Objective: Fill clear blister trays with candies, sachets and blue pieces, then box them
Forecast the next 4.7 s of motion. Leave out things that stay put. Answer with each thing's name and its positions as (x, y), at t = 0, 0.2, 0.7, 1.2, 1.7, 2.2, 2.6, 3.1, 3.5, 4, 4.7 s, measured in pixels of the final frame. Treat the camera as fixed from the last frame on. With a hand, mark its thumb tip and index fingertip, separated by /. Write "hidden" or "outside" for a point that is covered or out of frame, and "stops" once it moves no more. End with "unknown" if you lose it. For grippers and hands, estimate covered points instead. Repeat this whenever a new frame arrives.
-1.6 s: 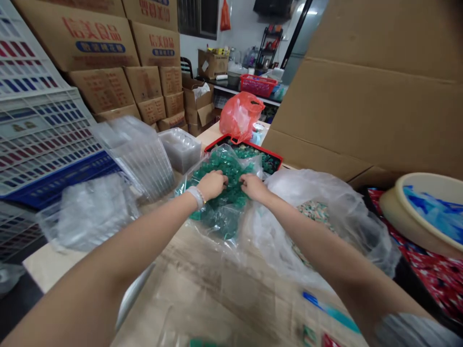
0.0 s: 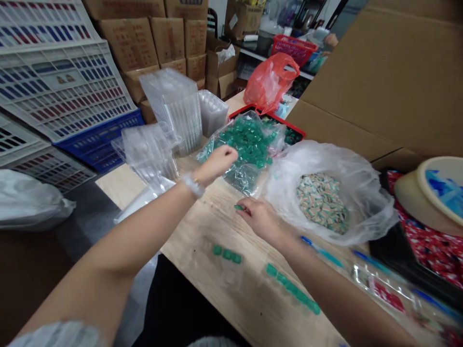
green square candy: (239, 207) (233, 207) (228, 207) hidden hidden hidden hidden (229, 203) stops
green square candy: (216, 198) (212, 207) (206, 206) (220, 211) (220, 199) (219, 202) (226, 203) (221, 200) stops
left hand: (236, 158)/(236, 162) (211, 213)/(220, 210) (211, 209)/(213, 205) (222, 210)/(225, 210) (209, 213)/(215, 198) (213, 214)/(218, 198) (222, 204)/(225, 204) (223, 184)/(229, 175) (221, 166)/(226, 167) (231, 164)/(234, 154) (228, 171)/(231, 163)
right hand: (238, 211)/(235, 208) (232, 212)/(233, 211) (225, 211)/(230, 206) (224, 215)/(221, 211) (220, 201)/(220, 201) (223, 200)/(222, 192) (228, 207)/(228, 203) (243, 177)/(237, 176) (248, 153)/(242, 151) (245, 163)/(241, 158) (259, 157)/(254, 158)

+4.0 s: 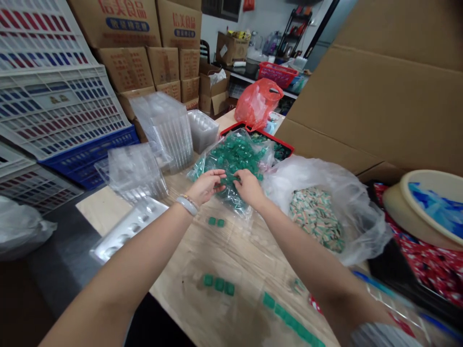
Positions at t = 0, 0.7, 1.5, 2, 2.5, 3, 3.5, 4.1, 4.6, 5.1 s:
green square candy: hidden (219, 188) (198, 233) (202, 227) (206, 220) (209, 213) (209, 224) stops
green square candy: hidden hidden hidden hidden hidden (207, 219) (198, 227) (188, 235) (193, 232) (202, 231)
left hand: (222, 183)/(225, 173) (219, 191)/(221, 182) (197, 239)/(205, 227) (199, 230)/(201, 231) (210, 219)/(213, 214) (210, 214)/(214, 208) (211, 227)/(212, 230) (191, 235)/(193, 229) (195, 235)/(198, 227) (204, 231)/(207, 236)
right hand: (236, 181)/(232, 176) (250, 175)/(246, 176) (206, 225)/(205, 218) (205, 232)/(200, 226) (211, 223)/(203, 224) (227, 191)/(229, 195) (211, 226)/(206, 223) (201, 229)/(207, 224) (210, 226)/(211, 223) (205, 234)/(201, 231)

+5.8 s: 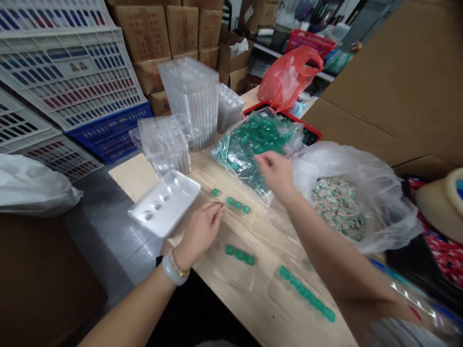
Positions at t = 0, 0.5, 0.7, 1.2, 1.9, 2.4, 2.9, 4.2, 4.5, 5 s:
green square candy: hidden hidden hidden (258, 141) (228, 197) (232, 203) (226, 203) stops
green square candy: hidden hidden hidden (250, 140) (217, 216) (209, 218) (215, 226) (221, 255) (220, 251) (219, 251)
green square candy: hidden hidden hidden (246, 151) (211, 227) (202, 229) (208, 238) (203, 246) (204, 245) (211, 249)
left hand: (222, 210)/(228, 208) (250, 136)/(252, 132) (244, 138)/(248, 137) (254, 148)/(256, 142) (216, 215)/(216, 211) (209, 218)/(210, 218) (215, 223)/(216, 226) (209, 251)/(211, 237) (207, 252)/(212, 235) (211, 258)/(212, 242)
right hand: (253, 159)/(250, 160) (264, 138)/(259, 137) (254, 135)/(248, 130) (262, 141)/(260, 137) (226, 196)/(222, 196) (228, 202)/(225, 202) (218, 225)/(214, 216) (222, 256)/(217, 252) (219, 255)/(226, 251) (218, 249)/(216, 243)

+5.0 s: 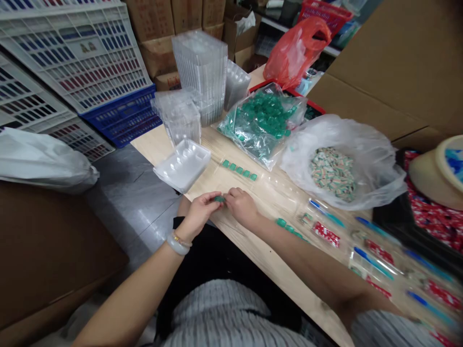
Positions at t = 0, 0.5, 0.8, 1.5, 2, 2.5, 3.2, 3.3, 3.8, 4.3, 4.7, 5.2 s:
clear blister tray: (227, 216) (227, 216) (227, 216) (227, 216) (231, 222) (228, 213) (228, 212) (226, 204) stops
green square candy: (220, 200) (221, 205) (225, 185) (221, 195) (224, 196) (223, 190) (221, 188) (222, 190) (224, 188) (221, 184) (220, 186) (218, 183)
left hand: (221, 202)/(221, 193) (221, 207)/(224, 197) (227, 190)/(233, 177) (221, 194)/(223, 187) (213, 201)/(218, 193) (217, 197)/(221, 194) (215, 199)/(219, 192) (215, 199)/(218, 192) (215, 199)/(219, 193) (222, 185)/(221, 190) (216, 200)/(217, 199) (217, 204)/(220, 196)
right hand: (226, 202)/(224, 198) (226, 210)/(218, 201) (229, 189)/(221, 182) (225, 195)/(221, 191) (221, 197)/(223, 198) (222, 191)/(223, 190) (224, 187)/(221, 187) (224, 188)/(220, 188) (226, 187)/(222, 189) (225, 183)/(221, 180) (223, 186)/(220, 184) (219, 183)/(218, 176)

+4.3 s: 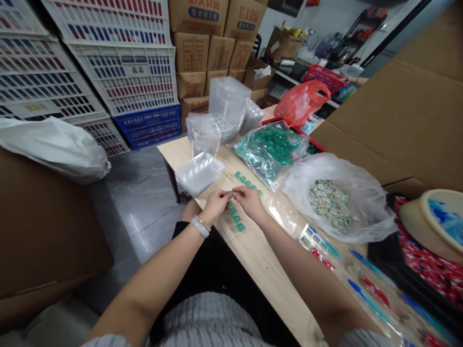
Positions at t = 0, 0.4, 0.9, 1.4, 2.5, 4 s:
green square candy: hidden hidden hidden hidden (304, 164) (302, 215)
green square candy: hidden hidden hidden hidden (278, 159) (289, 212)
left hand: (233, 194)/(231, 199) (225, 206)/(225, 206) (224, 211)/(228, 204) (271, 139)/(273, 139) (286, 155)/(287, 154) (291, 212)/(294, 212)
right hand: (235, 194)/(231, 190) (232, 196)/(229, 194) (229, 193)/(228, 186) (291, 150)/(289, 147) (307, 167)/(305, 160) (303, 215)/(300, 213)

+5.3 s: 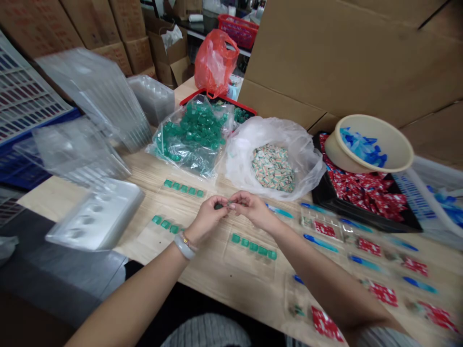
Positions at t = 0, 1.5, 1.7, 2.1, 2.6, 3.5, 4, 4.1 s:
green square candy: (219, 205) (211, 163) (193, 167) (194, 166) (199, 161) hidden hidden hidden
green square candy: hidden hidden (190, 172) (186, 172) (186, 166) (197, 164) (212, 173) (221, 179)
left hand: (233, 207)/(229, 204) (209, 159)/(205, 171) (196, 157)/(194, 168) (194, 171)/(193, 173) (201, 164)/(199, 170) (199, 161)/(193, 175) (213, 170)/(209, 182) (223, 178)/(217, 189)
right hand: (230, 205)/(230, 203) (215, 145)/(219, 150) (206, 129)/(207, 139) (187, 159)/(196, 163) (198, 160)/(201, 164) (248, 90)/(249, 92) (226, 146)/(223, 147) (226, 173)/(221, 171)

